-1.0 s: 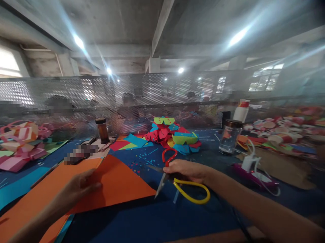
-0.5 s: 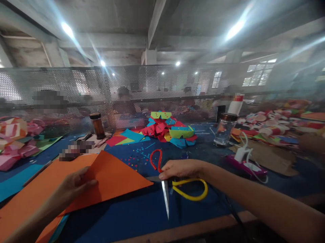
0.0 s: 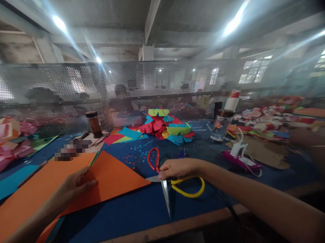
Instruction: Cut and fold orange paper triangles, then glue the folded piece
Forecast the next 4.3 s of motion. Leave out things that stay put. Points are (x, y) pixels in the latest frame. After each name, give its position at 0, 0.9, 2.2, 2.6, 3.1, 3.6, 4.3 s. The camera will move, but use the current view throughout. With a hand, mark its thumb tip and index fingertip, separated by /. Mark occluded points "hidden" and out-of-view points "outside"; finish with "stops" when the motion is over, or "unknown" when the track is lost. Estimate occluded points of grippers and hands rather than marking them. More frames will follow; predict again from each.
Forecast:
scissors with red and yellow handles: (169, 180) (169, 183) (169, 188) (166, 190) (164, 193) (162, 190) (159, 194)
folded orange paper triangle: (112, 180) (117, 184) stops
right hand: (158, 180)/(170, 176) (158, 183)/(170, 179) (157, 187)/(168, 187) (154, 188)/(166, 190) (152, 190)/(164, 191) (150, 187)/(162, 189) (148, 191)/(160, 193)

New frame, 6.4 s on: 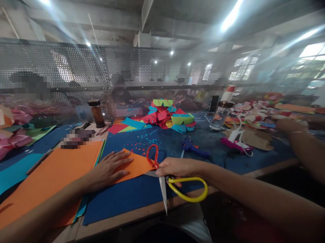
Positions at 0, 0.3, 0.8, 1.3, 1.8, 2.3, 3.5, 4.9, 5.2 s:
scissors with red and yellow handles: (167, 178) (163, 178) (161, 179) (162, 176) (162, 177) (158, 178) (156, 178) (154, 180) (153, 181)
right hand: (155, 174)/(166, 177) (152, 175)/(161, 177) (149, 174)/(161, 177) (151, 173)/(162, 176) (150, 174)/(161, 178) (148, 175)/(158, 177) (144, 175)/(155, 179) (142, 177)/(152, 180) (141, 178)/(154, 182)

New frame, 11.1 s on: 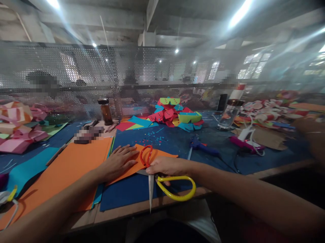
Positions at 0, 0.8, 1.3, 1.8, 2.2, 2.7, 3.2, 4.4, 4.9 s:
scissors with red and yellow handles: (156, 175) (154, 176) (155, 176) (151, 177) (153, 177) (151, 178) (150, 178) (149, 175) (151, 168)
right hand: (146, 173)/(155, 176) (144, 173)/(154, 176) (145, 173)/(154, 175) (141, 173)/(153, 177) (143, 174)/(154, 178) (140, 174)/(152, 178) (139, 175)/(151, 179) (139, 172)/(152, 175) unknown

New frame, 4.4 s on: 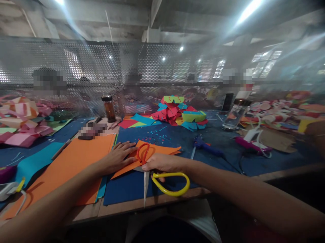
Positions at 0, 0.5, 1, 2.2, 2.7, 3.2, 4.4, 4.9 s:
scissors with red and yellow handles: (152, 172) (154, 166) (156, 161) (156, 151) (157, 151) (158, 150) (160, 150) (161, 150)
folded orange paper triangle: (141, 156) (141, 157) (145, 147) (145, 141) (145, 141) (145, 141) (145, 141) hidden
left hand: (136, 158)/(139, 149) (136, 158)/(139, 148) (135, 154)/(140, 146) (136, 149)/(141, 142) (137, 151)/(142, 143) stops

